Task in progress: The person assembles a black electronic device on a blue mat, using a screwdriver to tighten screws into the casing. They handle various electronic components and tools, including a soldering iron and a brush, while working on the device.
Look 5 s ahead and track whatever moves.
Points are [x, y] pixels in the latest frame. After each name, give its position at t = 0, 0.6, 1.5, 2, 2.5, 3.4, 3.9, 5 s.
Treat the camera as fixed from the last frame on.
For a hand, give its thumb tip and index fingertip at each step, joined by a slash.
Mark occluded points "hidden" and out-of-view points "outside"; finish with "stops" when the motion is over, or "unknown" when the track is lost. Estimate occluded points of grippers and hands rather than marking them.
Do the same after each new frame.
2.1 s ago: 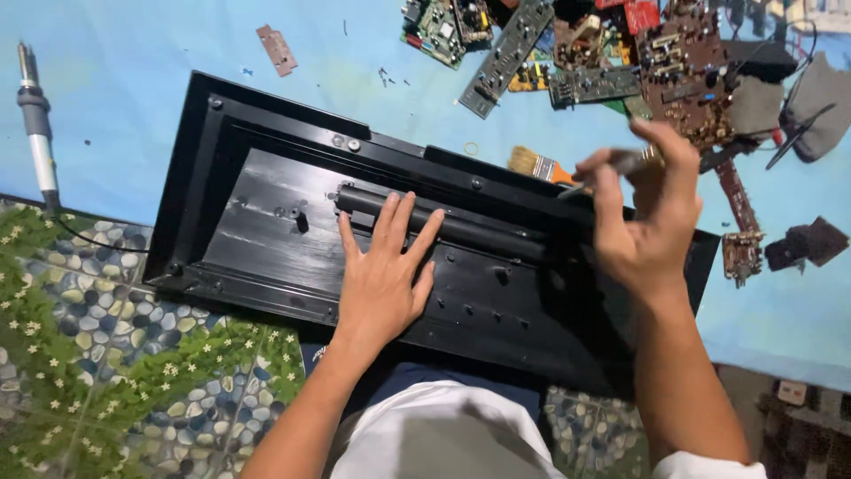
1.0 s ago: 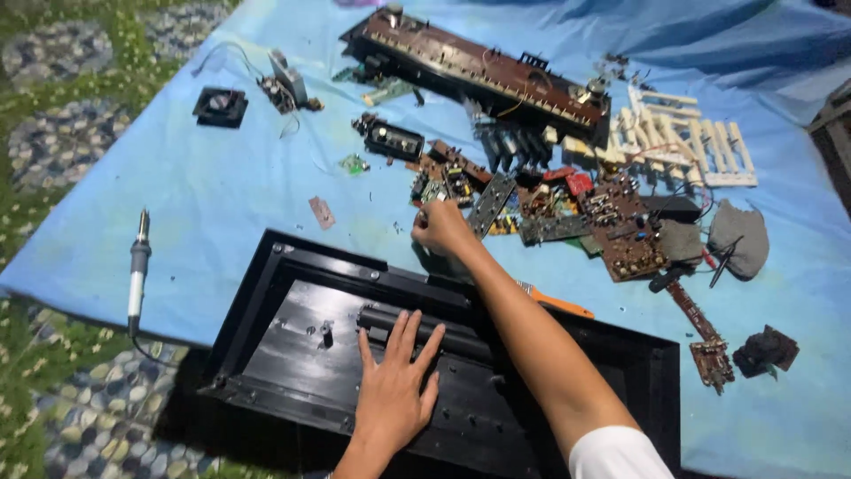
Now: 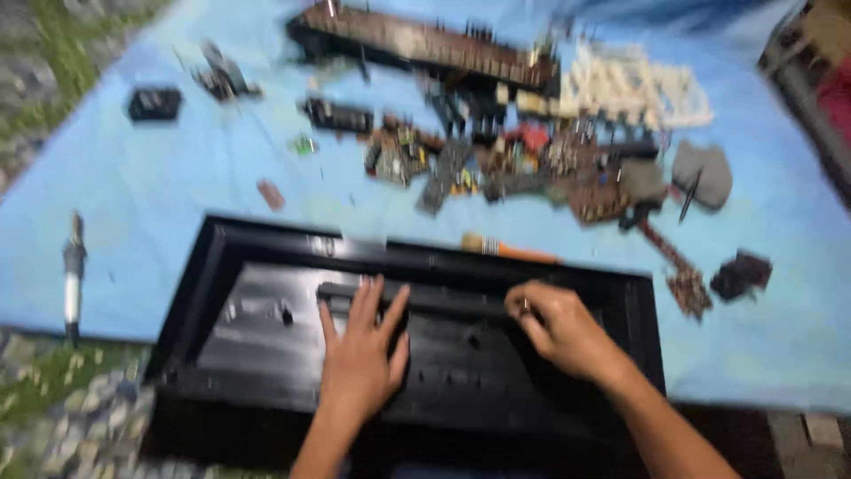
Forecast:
small screwdriver with clear handle: [524, 307] [531, 300] [502, 306] [504, 309] [497, 311] [503, 316] [506, 320] [552, 287]
tiny screw: [472, 261] [510, 302] hidden hidden hidden hidden hidden hidden
left hand: [405, 339]/[404, 288] [419, 316]/[438, 278] [477, 314]/[478, 281] [481, 313]/[480, 275] [482, 310]/[482, 275] [479, 307]/[482, 271] [481, 306]/[485, 272] [485, 307]/[484, 278]
right hand: [527, 319]/[511, 307] [521, 311]/[513, 305] [492, 313]/[487, 307] [497, 310]/[487, 302] [502, 304]/[485, 299] [500, 317]/[487, 308] [504, 324]/[485, 305] [540, 276]/[537, 261]

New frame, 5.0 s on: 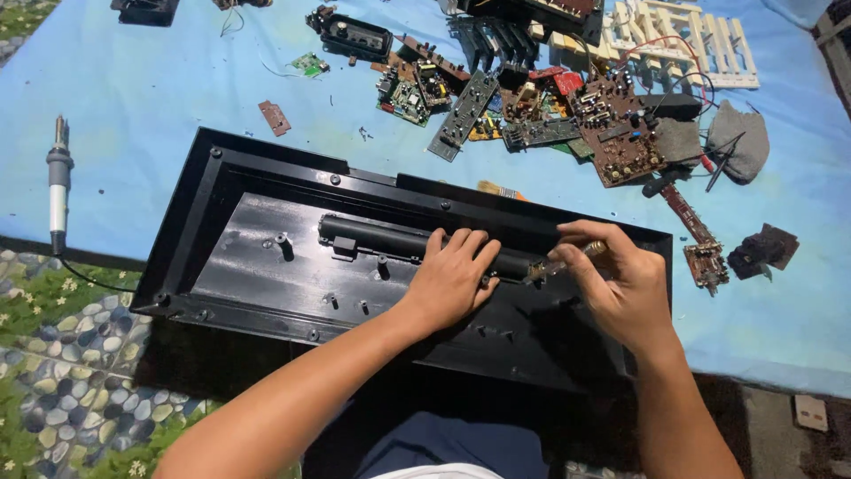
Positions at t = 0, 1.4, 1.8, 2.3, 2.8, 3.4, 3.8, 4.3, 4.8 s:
small screwdriver with clear handle: [574, 258] [541, 250] [541, 246] [535, 244] [530, 246] [536, 257] [537, 257] [530, 246] [534, 256]
right hand: [562, 245]/[560, 229] [531, 236]/[529, 224] [530, 234]/[527, 219] [520, 247]/[515, 211] [515, 246]/[509, 220] [517, 257]/[506, 230] [514, 254]/[512, 230] [522, 257]/[519, 237] [509, 252]/[507, 221]

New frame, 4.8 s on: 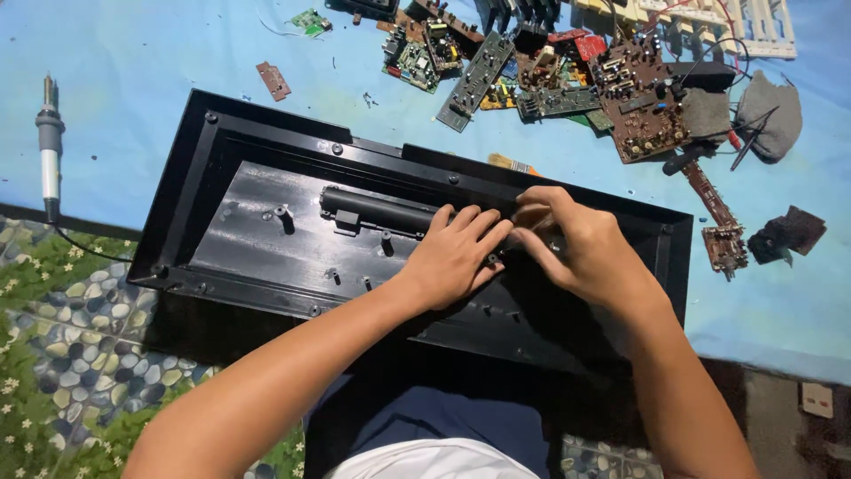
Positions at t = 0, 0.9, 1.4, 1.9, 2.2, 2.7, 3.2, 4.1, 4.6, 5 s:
right hand: [519, 232]/[519, 198] [522, 237]/[514, 190] [518, 233]/[512, 183] [519, 237]/[511, 182] [520, 235]/[515, 182] [517, 237]/[508, 179] [521, 232]/[509, 181] stops

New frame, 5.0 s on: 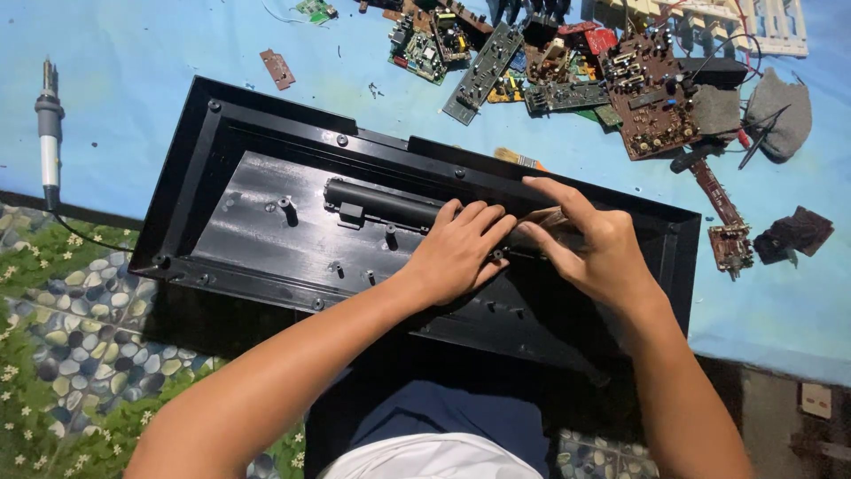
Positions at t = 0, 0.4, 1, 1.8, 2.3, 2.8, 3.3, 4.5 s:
small screwdriver with clear handle: [556, 232] [554, 232] [554, 235] [548, 151] [403, 112] [384, 105] [382, 120] [388, 120]
left hand: [503, 260]/[513, 215] [501, 260]/[513, 214] [501, 262]/[512, 218] [397, 260]/[395, 218] [379, 248]/[381, 208] [377, 240]/[375, 203] [379, 247]/[379, 212] [374, 247]/[373, 218]
right hand: [528, 228]/[525, 180] [524, 231]/[521, 178] [524, 227]/[523, 182] [540, 147]/[513, 135] [394, 123]/[393, 115] [376, 124]/[373, 119] [375, 131]/[381, 127] [380, 134]/[382, 131]

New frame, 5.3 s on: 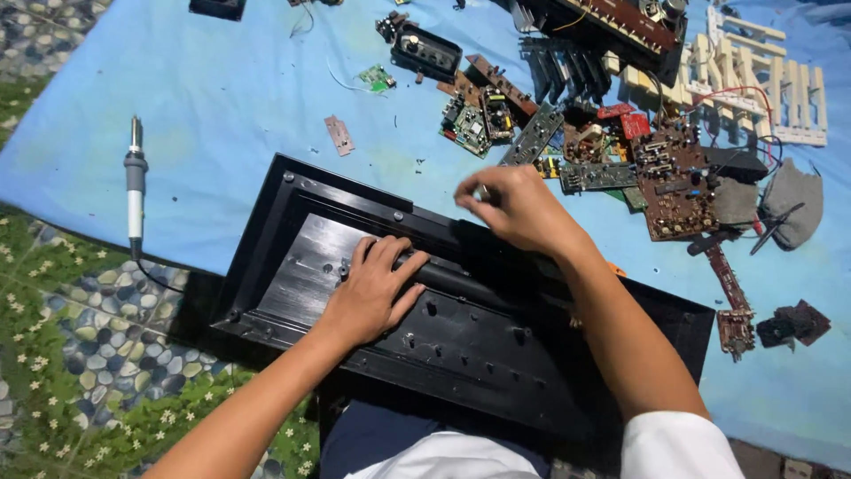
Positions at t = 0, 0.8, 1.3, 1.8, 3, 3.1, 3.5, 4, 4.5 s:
small screwdriver with clear handle: [484, 194] [490, 271] [491, 274] [490, 278] hidden hidden [551, 261] [551, 265] [539, 263]
right hand: [467, 207]/[460, 202] [485, 277]/[466, 270] [484, 280]/[466, 270] [485, 278]/[471, 271] [481, 275]/[461, 269] [483, 272]/[461, 269] [480, 274]/[467, 270] [485, 280]/[468, 271] [505, 287]/[479, 257]

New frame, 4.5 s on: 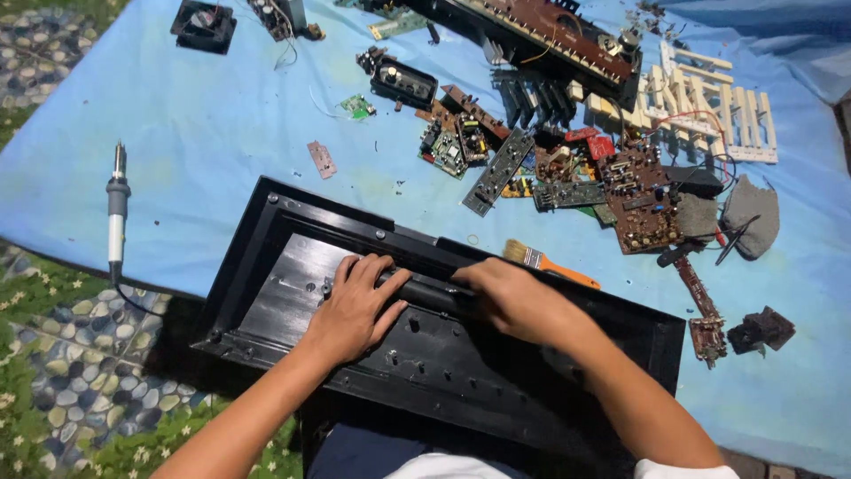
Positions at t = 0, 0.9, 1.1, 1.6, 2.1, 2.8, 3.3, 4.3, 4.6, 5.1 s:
small screwdriver with clear handle: [519, 276] [493, 275] [490, 273] [486, 273] [485, 274] [483, 276] [483, 270] [478, 270] stops
right hand: [488, 301]/[461, 273] [487, 269]/[478, 267] [483, 270]/[476, 268] [477, 270]/[472, 269] [475, 271]/[471, 270] [476, 275]/[465, 273] [472, 270]/[469, 261] [463, 271]/[460, 254] [461, 274]/[458, 255] [462, 276]/[452, 248]

